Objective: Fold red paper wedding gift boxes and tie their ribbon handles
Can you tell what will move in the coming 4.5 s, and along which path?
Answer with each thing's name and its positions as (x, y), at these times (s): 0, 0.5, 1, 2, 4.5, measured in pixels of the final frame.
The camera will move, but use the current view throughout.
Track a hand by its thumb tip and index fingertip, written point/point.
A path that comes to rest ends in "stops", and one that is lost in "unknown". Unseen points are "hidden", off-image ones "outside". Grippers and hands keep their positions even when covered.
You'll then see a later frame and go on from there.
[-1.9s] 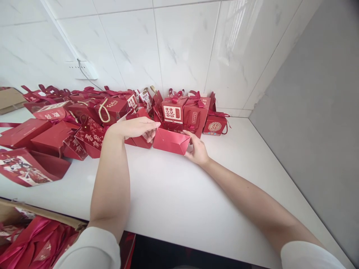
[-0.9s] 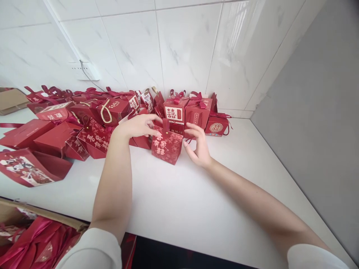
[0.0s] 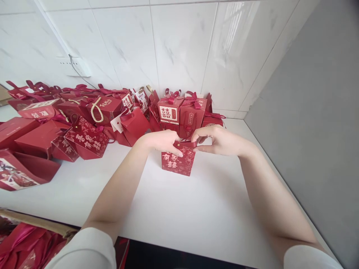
left hand: (184, 157)/(171, 149) (183, 157)/(177, 154) (180, 154)/(170, 150) (182, 151)/(179, 149) unknown
right hand: (197, 149)/(193, 148) (197, 154)/(196, 150) (195, 148)/(193, 148) (195, 145)/(200, 153) (161, 182)/(160, 183)

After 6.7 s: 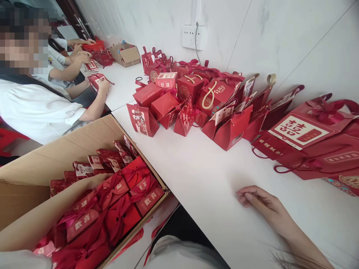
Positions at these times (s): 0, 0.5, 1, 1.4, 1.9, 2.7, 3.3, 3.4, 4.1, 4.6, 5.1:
red gift box with round gold emblem: (345, 183) (345, 183) (345, 183) (345, 183) outside outside outside outside outside outside outside
stack of red ribboned gift boxes: (311, 142) (311, 142) (311, 142) (311, 142) (315, 129) (342, 142) outside outside outside outside outside
right hand: (247, 194)/(238, 194) (244, 192)/(236, 193) outside outside outside unknown

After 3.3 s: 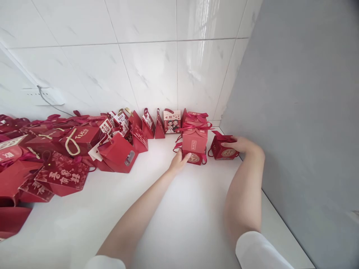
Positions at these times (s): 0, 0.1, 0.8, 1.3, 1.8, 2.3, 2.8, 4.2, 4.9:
red gift box with round gold emblem: (225, 148) (226, 148) (227, 147) (239, 154) stops
stack of red ribboned gift boxes: (194, 139) (201, 138) (211, 138) (218, 138) stops
plain red gift box with window and strap: (184, 120) (184, 120) (184, 120) (184, 120) (185, 124) (167, 161) (156, 185) (159, 182) (158, 156)
right hand: (221, 145)/(224, 141) (223, 144)/(225, 140) (230, 138)/(230, 141) (228, 115)/(224, 112) (185, 124)/(184, 122) (177, 160)/(172, 162) (169, 166)/(161, 159) (164, 169)/(149, 169) (167, 158)/(171, 153)

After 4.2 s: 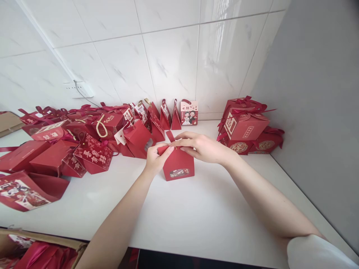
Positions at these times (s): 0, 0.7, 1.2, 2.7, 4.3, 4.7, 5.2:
plain red gift box with window and strap: (178, 161) (175, 141) stops
left hand: (173, 147)/(174, 148) (169, 149)/(167, 145) (165, 146)/(170, 145) (174, 157)/(172, 146) (166, 147)/(170, 141) (166, 147)/(170, 143) (167, 147)/(170, 144)
right hand: (185, 147)/(170, 147) (185, 143)/(188, 139) (186, 144)/(186, 149) (186, 143)/(184, 147) (186, 143)/(183, 146) (186, 144)/(181, 149) (186, 144)/(181, 150)

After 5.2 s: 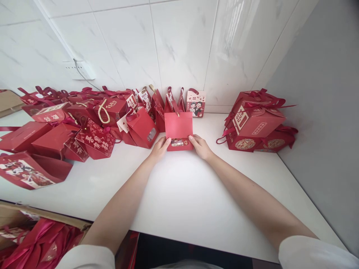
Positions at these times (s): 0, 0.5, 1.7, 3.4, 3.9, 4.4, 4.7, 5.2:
right hand: (190, 136)/(184, 142) (190, 136)/(185, 142) (189, 136)/(185, 142) (183, 149)/(180, 131) (182, 145)/(184, 131) (181, 149)/(183, 131) (182, 149)/(182, 132) (182, 147)/(185, 129)

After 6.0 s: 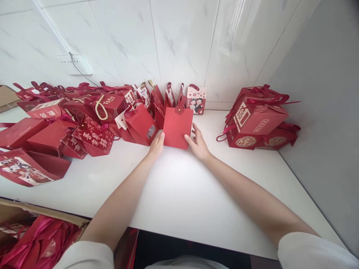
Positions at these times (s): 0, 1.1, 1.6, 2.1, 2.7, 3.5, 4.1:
plain red gift box with window and strap: (177, 128) (177, 128) (178, 128) (177, 136) (180, 137) (183, 127) (183, 146)
left hand: (163, 132)/(167, 131) (164, 133)/(168, 131) (165, 133)/(168, 130) (169, 136)/(170, 131) (166, 136)/(175, 137) (171, 138)/(170, 131) (176, 144)/(175, 134)
right hand: (186, 136)/(192, 124) (186, 135)/(186, 132) (187, 134)/(187, 128) (193, 128)/(183, 135) (194, 127)/(183, 136) (189, 135)/(195, 125) (200, 120)/(198, 106)

